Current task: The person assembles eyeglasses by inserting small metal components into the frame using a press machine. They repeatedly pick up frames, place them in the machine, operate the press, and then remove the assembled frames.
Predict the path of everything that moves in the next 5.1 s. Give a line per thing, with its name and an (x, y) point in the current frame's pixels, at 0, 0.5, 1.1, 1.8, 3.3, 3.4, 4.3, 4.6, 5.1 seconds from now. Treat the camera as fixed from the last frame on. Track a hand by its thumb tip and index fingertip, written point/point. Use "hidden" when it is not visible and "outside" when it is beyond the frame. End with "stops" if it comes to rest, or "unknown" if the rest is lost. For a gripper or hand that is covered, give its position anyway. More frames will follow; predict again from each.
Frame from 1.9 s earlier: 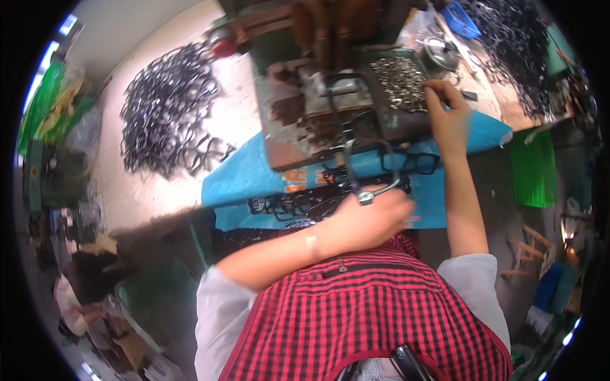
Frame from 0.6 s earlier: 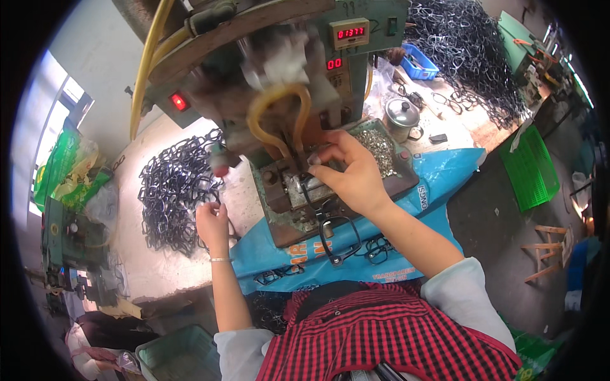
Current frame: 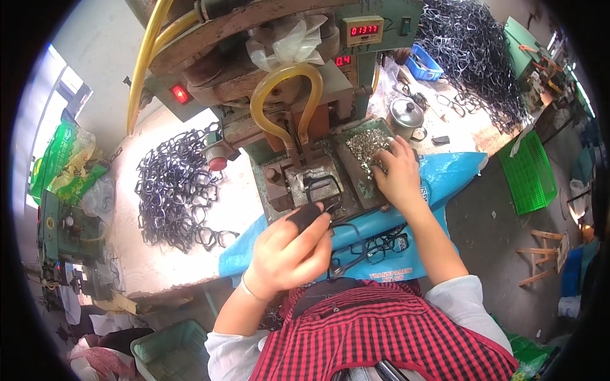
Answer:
black eyeglass frame: (219, 237) (219, 237) (219, 237) (216, 231) (330, 220) (330, 220) (330, 220) (330, 220) hidden
black eyeglass frame: hidden hidden hidden hidden hidden hidden (222, 186) (216, 204) (250, 207)
left hand: (317, 238)/(319, 239) (322, 230)/(327, 228) (457, 319)/(442, 330) (211, 216)/(209, 222) (251, 198)/(236, 190) (229, 159)/(213, 150) (226, 195)/(226, 183) (199, 208)/(198, 198) (264, 215)/(260, 216)
right hand: (375, 164)/(376, 155) (383, 151)/(383, 147) (386, 155)/(385, 150) (320, 168)/(322, 144) (387, 159)/(387, 154) (386, 159)/(386, 155) (368, 165)/(368, 158) (320, 169)/(323, 140) (348, 171)/(343, 148)

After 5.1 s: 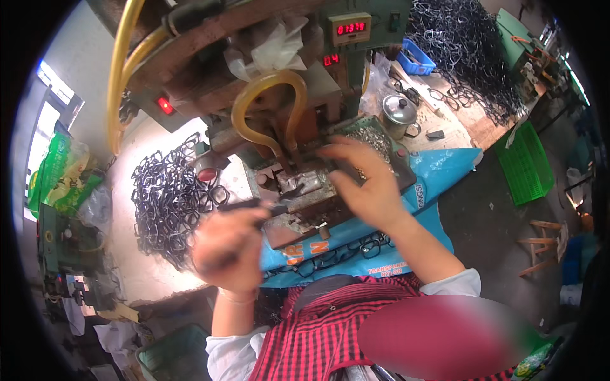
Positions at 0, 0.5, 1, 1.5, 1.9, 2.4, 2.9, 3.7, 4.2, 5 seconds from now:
black eyeglass frame: (238, 219) (322, 221) (324, 223) (324, 223) (324, 223) hidden hidden hidden hidden hidden
black eyeglass frame: hidden hidden hidden (207, 195) (212, 203) (194, 182) (319, 220) (326, 221) (326, 221) hidden
black eyeglass frame: hidden hidden hidden hidden hidden hidden hidden hidden (199, 189) (190, 179)
left hand: (253, 226)/(249, 227) (325, 235)/(328, 231) (195, 197)/(191, 193) (203, 192)/(196, 189) (207, 206)/(204, 199) (182, 200)/(173, 190) (315, 236)/(321, 235) (189, 183)/(186, 178) (195, 184)/(193, 183) (172, 199)/(163, 186)
right hand: (339, 172)/(333, 149) (375, 151)/(374, 147) (381, 167)/(379, 161) (406, 180)/(406, 175) (316, 170)/(314, 146) (296, 178)/(298, 145) (364, 161)/(364, 150) (371, 153)/(371, 149) (384, 175)/(383, 169) (303, 180)/(306, 139)

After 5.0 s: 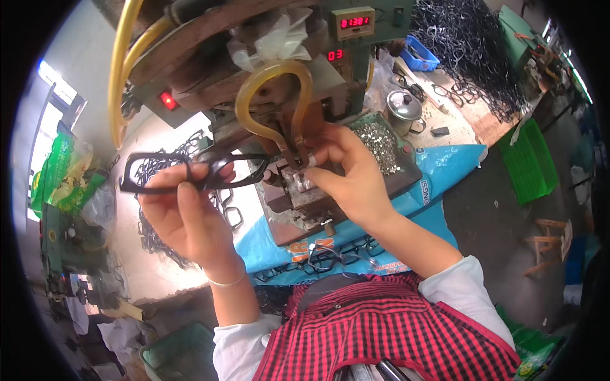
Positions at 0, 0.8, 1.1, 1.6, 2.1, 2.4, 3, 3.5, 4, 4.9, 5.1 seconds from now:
black eyeglass frame: (197, 171) (333, 217) (333, 218) (333, 218) (333, 218) (333, 218) hidden hidden hidden hidden hidden
black eyeglass frame: (229, 206) (229, 206) (229, 206) (229, 208) (229, 212) (205, 213) (329, 217) (332, 218) (332, 218) (332, 218) hidden
black eyeglass frame: hidden hidden hidden hidden hidden hidden hidden hidden (215, 205) (214, 200) (209, 171)
left hand: (178, 192)/(170, 179) (327, 233)/(333, 230) (222, 213)/(219, 210) (222, 217)/(219, 214) (221, 208)/(227, 206) (197, 212)/(197, 195) (316, 206)/(337, 215) (265, 234)/(265, 230) (225, 210)/(220, 210) (197, 206)/(192, 196) (201, 186)/(190, 173)
right hand: (311, 175)/(314, 134) (387, 149)/(387, 147) (387, 161)/(387, 155) (408, 172)/(408, 166) (318, 169)/(319, 139) (313, 169)/(317, 137) (372, 157)/(373, 146) (385, 152)/(387, 149) (398, 163)/(398, 157) (314, 166)/(315, 141) (306, 171)/(310, 133)

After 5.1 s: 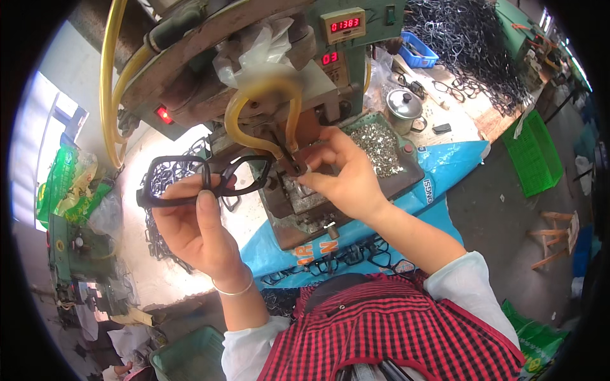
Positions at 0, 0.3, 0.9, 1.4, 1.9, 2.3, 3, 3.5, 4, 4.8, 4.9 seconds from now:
black eyeglass frame: (208, 181) (212, 185) (314, 231) (339, 218) (332, 221) (332, 221) (332, 221) hidden hidden hidden hidden
black eyeglass frame: hidden hidden hidden hidden (200, 176) (221, 197) (205, 206) (216, 225) (222, 226) (215, 186) (265, 210)
left hand: (201, 197)/(190, 184) (211, 201)/(197, 191) (304, 242)/(305, 242) (329, 238)/(331, 232) (216, 182)/(209, 180) (224, 201)/(221, 203) (187, 215)/(184, 204) (206, 231)/(197, 221) (203, 240)/(195, 229) (202, 203)/(202, 194) (259, 230)/(259, 223)
right hand: (305, 176)/(308, 137) (309, 176)/(310, 136) (388, 163)/(390, 155) (394, 144)/(392, 141) (365, 139)/(364, 133) (401, 173)/(401, 168) (311, 174)/(312, 141) (369, 154)/(370, 144) (378, 152)/(377, 147) (310, 184)/(313, 142) (324, 186)/(322, 143)

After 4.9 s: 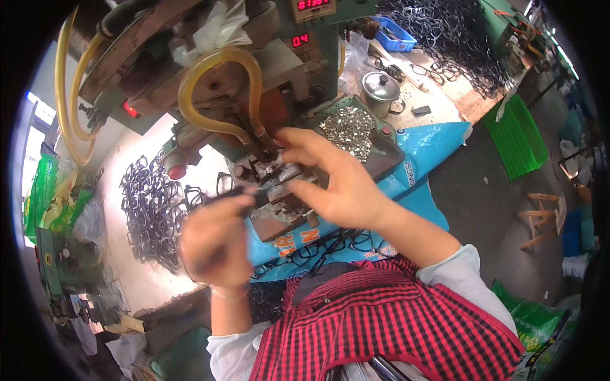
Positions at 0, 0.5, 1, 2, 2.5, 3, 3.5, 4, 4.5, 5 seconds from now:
black eyeglass frame: (238, 202) (303, 209) (309, 210) (309, 210) hidden hidden hidden hidden hidden hidden
black eyeglass frame: (225, 190) (225, 190) (225, 190) (206, 201) (204, 220) (311, 209) (311, 205) (311, 205) (311, 205) hidden
black eyeglass frame: hidden hidden hidden hidden hidden hidden hidden hidden (203, 201) (164, 211)
left hand: (231, 223)/(230, 215) (305, 215)/(305, 216) (216, 238)/(203, 230) (195, 200)/(194, 200) (202, 217)/(194, 216) (309, 220)/(310, 221) (190, 201)/(182, 199) (211, 199)/(196, 202) (193, 200)/(198, 196) (180, 203)/(174, 185)
right hand: (299, 173)/(294, 128) (366, 203)/(369, 201) (363, 201)/(365, 200) (288, 157)/(291, 124) (324, 161)/(318, 129) (343, 145)/(343, 139) (328, 126)/(329, 125) (339, 137)/(337, 132) (299, 146)/(296, 129) (294, 162)/(289, 127)

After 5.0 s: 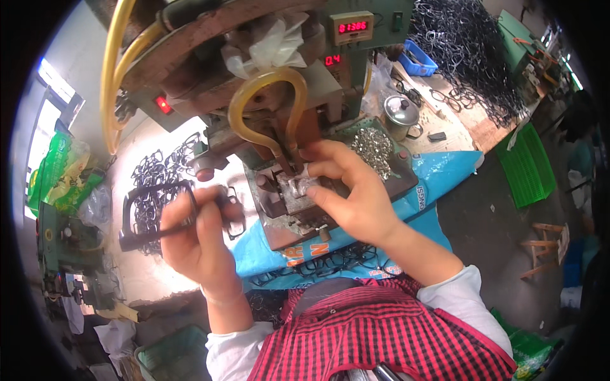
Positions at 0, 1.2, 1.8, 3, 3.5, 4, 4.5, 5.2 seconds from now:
black eyeglass frame: (186, 211) (324, 225) (324, 225) hidden hidden hidden hidden hidden
black eyeglass frame: hidden (232, 212) (232, 212) (279, 225) (325, 223) stops
black eyeglass frame: hidden hidden hidden hidden (220, 211) (220, 211) (216, 212) (196, 213)
left hand: (204, 206)/(200, 188) (272, 249)/(278, 241) (226, 221)/(232, 218) (280, 232)/(280, 233) (318, 235)/(325, 235) (186, 234)/(182, 221) (199, 208)/(195, 203) (180, 218)/(172, 207)
right hand: (315, 178)/(314, 144) (357, 155)/(359, 147) (372, 159)/(372, 152) (362, 162)/(363, 149) (354, 163)/(356, 155) (369, 151)/(370, 150) (367, 149)/(367, 143) (300, 179)/(303, 144)

